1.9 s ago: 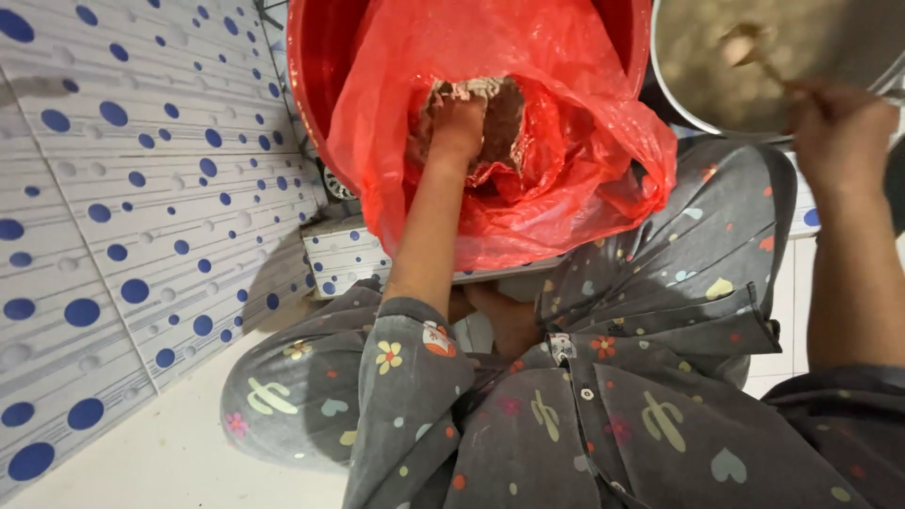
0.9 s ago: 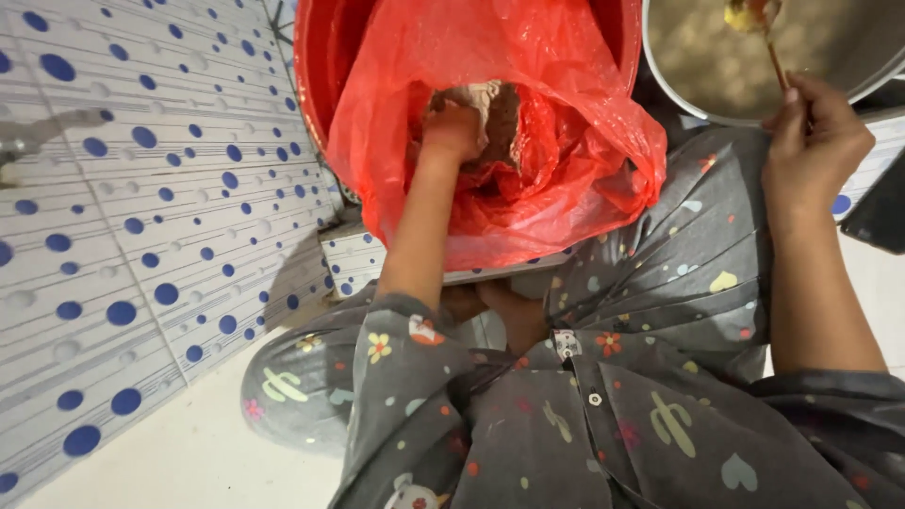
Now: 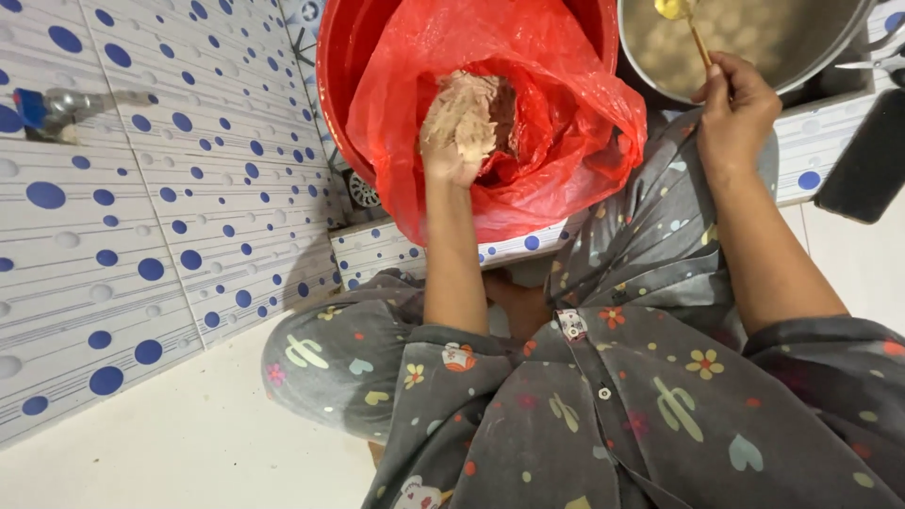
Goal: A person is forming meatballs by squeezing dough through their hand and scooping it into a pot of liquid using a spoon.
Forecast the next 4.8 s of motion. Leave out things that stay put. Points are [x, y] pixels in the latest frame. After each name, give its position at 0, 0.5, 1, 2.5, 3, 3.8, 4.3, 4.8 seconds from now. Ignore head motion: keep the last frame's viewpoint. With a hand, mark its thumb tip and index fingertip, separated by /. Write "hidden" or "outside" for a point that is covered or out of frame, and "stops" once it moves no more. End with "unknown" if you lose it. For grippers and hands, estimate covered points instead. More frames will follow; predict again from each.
gold spoon: [696, 34] [690, 26] [688, 18] [687, 21] [690, 17] [570, 20] [473, 67] [487, 96]
handful of pale meatball dough: [461, 116] [463, 116] [454, 114] [460, 119] [458, 115] [448, 98] [464, 119] [456, 108]
pale meatball: hidden hidden hidden hidden hidden hidden [446, 95] [469, 101]
left hand: [462, 99]/[468, 83] [466, 96]/[473, 101] [483, 95]/[469, 81] [493, 101]/[481, 85] [486, 94]/[469, 80] [481, 89]/[461, 66] [490, 96]/[487, 86] [487, 109]/[484, 113]
right hand: [716, 67]/[709, 52] [715, 62]/[707, 50] [716, 57]/[708, 46] [714, 60]/[706, 50] [718, 58]/[710, 46] [634, 62]/[622, 45] [574, 89]/[523, 79] [537, 113]/[527, 103]

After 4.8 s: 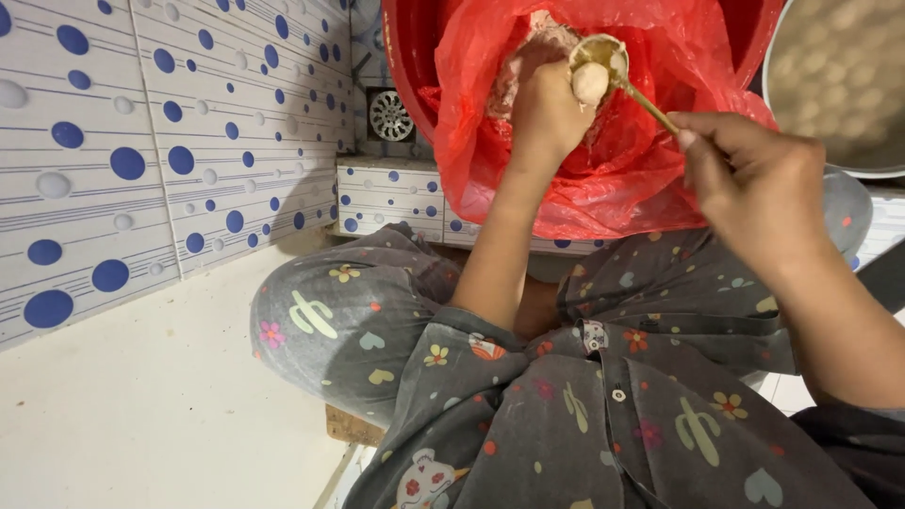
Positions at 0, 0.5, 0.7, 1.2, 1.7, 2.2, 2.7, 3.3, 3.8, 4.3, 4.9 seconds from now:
gold spoon: [631, 91] [890, 53] outside [878, 75] [623, 153] [642, 155] [851, 107] [848, 105] [843, 97] stops
handful of pale meatball dough: [557, 78] [563, 77] [565, 77] [584, 88] [570, 97] [561, 85] [574, 78] [575, 93] [553, 78] [561, 91] [568, 83]
pale meatball: [590, 82] [860, 20] [888, 26] hidden hidden hidden hidden hidden hidden hidden hidden
left hand: [592, 93]/[589, 97] [593, 77]/[580, 71] [592, 78]/[569, 91] [615, 76]/[614, 50] [552, 45]/[549, 39] [574, 68]/[565, 56] [633, 48]/[568, 82] [619, 59]/[580, 54] [550, 41]/[550, 5] [608, 68]/[581, 71] [616, 55]/[606, 42]
right hand: [685, 136]/[676, 117] outside outside [874, 96]/outside [666, 183]/[652, 178] [687, 198]/[673, 179] [850, 162]/[844, 149] [846, 156]/[844, 141] [840, 153]/[838, 140] [842, 149]/[838, 137] [845, 148]/[837, 135]

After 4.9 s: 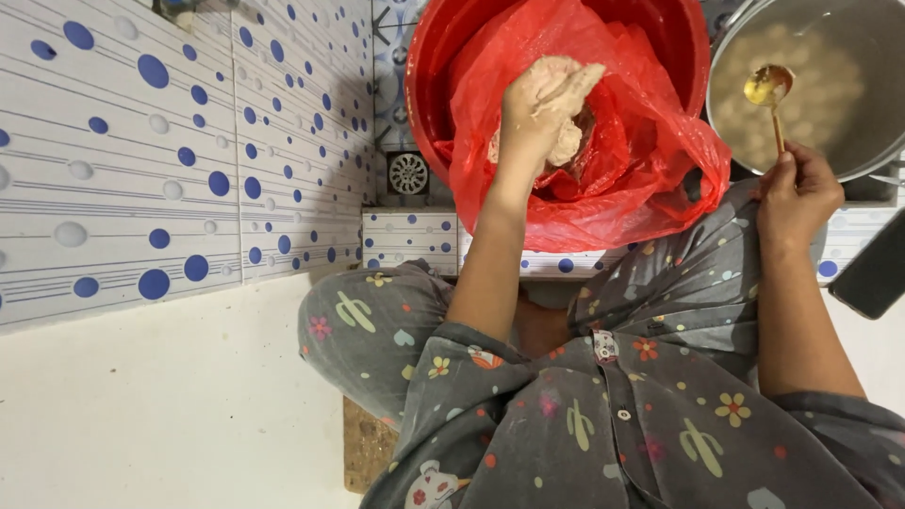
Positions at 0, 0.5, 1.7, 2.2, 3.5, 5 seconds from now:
gold spoon: [774, 110] [774, 111] [764, 58] [618, 75] [870, 108] [634, 163]
handful of pale meatball dough: [559, 102] [562, 115] [551, 107] [565, 117] [553, 114] [581, 112]
pale meatball: hidden hidden hidden [564, 93] [846, 89] hidden
left hand: [591, 78]/[583, 72] [604, 94]/[594, 87] [555, 69]/[569, 100] [614, 111]/[584, 93] [574, 114]/[566, 114] [624, 111]/[612, 98]
right hand: [789, 153]/[780, 144] [789, 153]/[781, 145] [793, 112]/[787, 103] [693, 124]/[666, 103] [895, 141]/[878, 136] [672, 180]/[657, 174]

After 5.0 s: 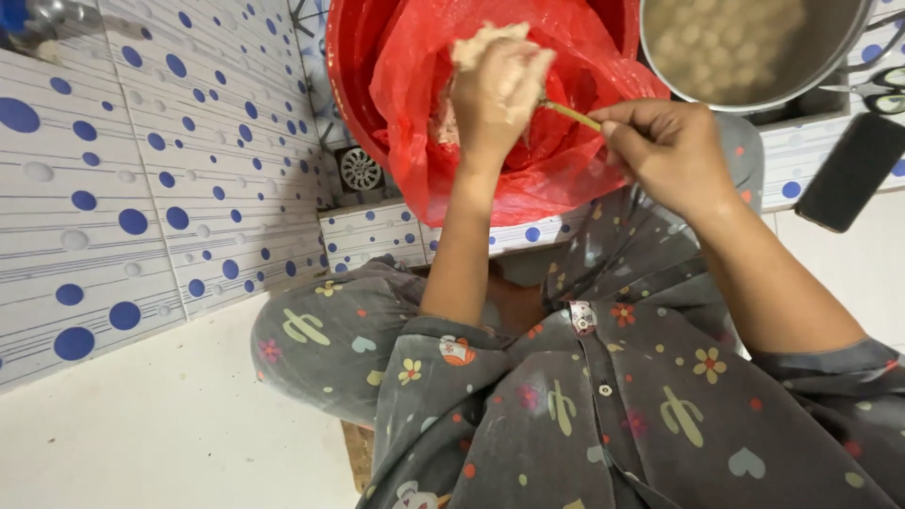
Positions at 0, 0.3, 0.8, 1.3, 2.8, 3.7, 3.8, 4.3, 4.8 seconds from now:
gold spoon: [566, 113] [584, 114] [717, 31] [703, 31] [702, 25] [700, 25] [700, 25] [701, 23] outside
handful of pale meatball dough: [502, 68] [469, 88] [471, 79] [468, 95] [466, 85] [469, 85] [470, 88] [476, 97] [473, 76]
left hand: [546, 59]/[530, 46] [466, 48]/[458, 49] [495, 39]/[475, 89] [489, 68]/[479, 59] [471, 50]/[486, 66] [466, 50]/[491, 42] [491, 44]/[494, 72] [505, 68]/[490, 92] [519, 59]/[497, 42]
right hand: [607, 124]/[592, 120] [642, 129]/[631, 123] [732, 79]/[728, 66] [721, 73]/[714, 60] [721, 69]/[713, 60] [720, 69]/[711, 61] [719, 70]/[712, 62] [721, 68]/[712, 59] [709, 47]/[704, 35]

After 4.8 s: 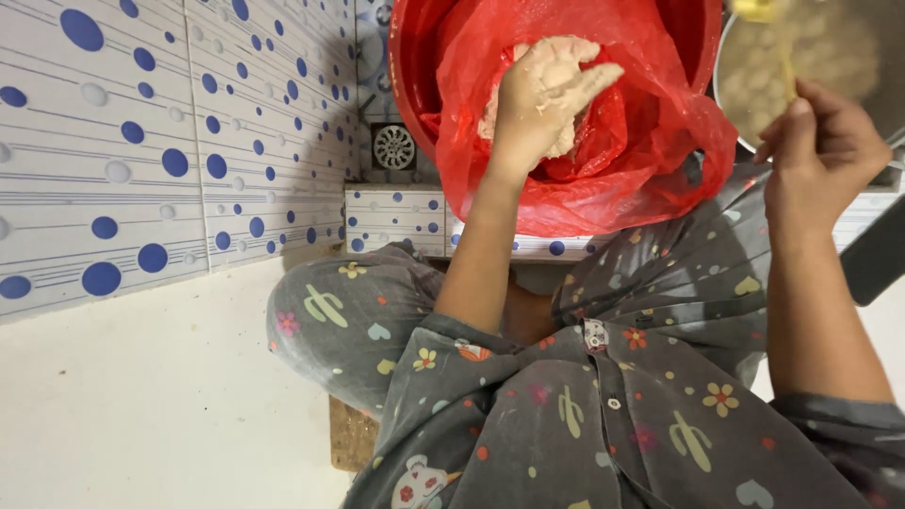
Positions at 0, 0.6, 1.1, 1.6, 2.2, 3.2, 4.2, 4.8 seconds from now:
gold spoon: [781, 40] [616, 63] [610, 114] [813, 91] [801, 83] [648, 151] [815, 100] [765, 129]
handful of pale meatball dough: [557, 82] [566, 108] [545, 96] [547, 100] [553, 94] [540, 106] [527, 109] [543, 109]
pale meatball: hidden [557, 73] [573, 98] [790, 71] hidden hidden hidden hidden
left hand: [613, 76]/[589, 52] [611, 95]/[602, 78] [565, 110]/[573, 116] [568, 103]/[556, 114] [578, 94]/[562, 103] [562, 67]/[564, 73] [541, 97]/[531, 86] [548, 86]/[557, 93]
right hand: [801, 101]/[798, 88] [681, 115]/[665, 96] [660, 139]/[647, 137] [839, 129]/[828, 119] [835, 120]/[826, 114] [696, 186]/[685, 170] [858, 141]/[850, 126] [797, 144]/[786, 138]

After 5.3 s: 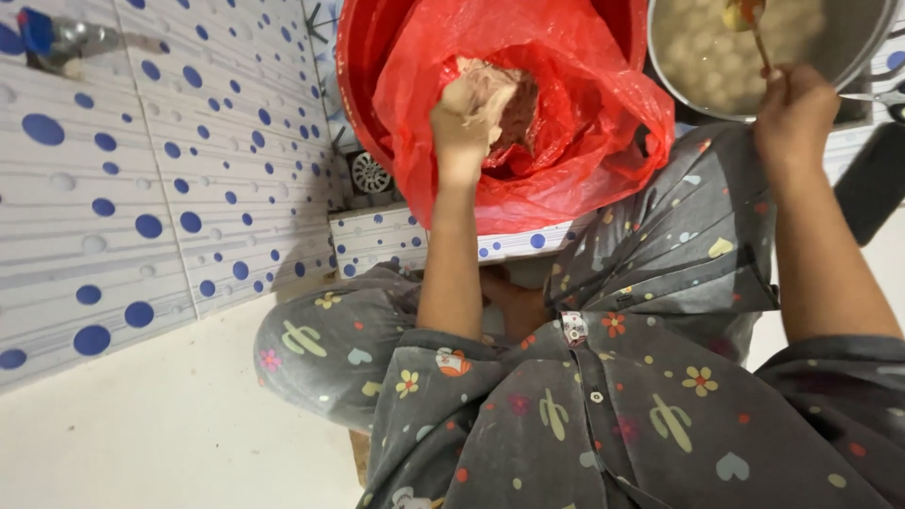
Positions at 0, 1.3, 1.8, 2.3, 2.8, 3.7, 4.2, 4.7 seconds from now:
gold spoon: [756, 35] [723, 13] [726, 12] [645, 7] [510, 68] [697, 39] [742, 6] [567, 104]
pale meatball: hidden hidden hidden hidden [476, 87] [660, 14] hidden hidden
left hand: [504, 96]/[495, 85] [507, 86]/[498, 70] [517, 87]/[509, 81] [533, 89]/[507, 60] [527, 96]/[517, 80] [493, 120]/[498, 111] [496, 113]/[490, 117] [515, 110]/[489, 63]
right hand: [780, 72]/[764, 71] [746, 63]/[731, 62] [748, 63]/[733, 62] [700, 54]/[688, 53] [585, 105]/[564, 87] [742, 62]/[733, 69] [766, 39]/[753, 29] [619, 147]/[604, 128]

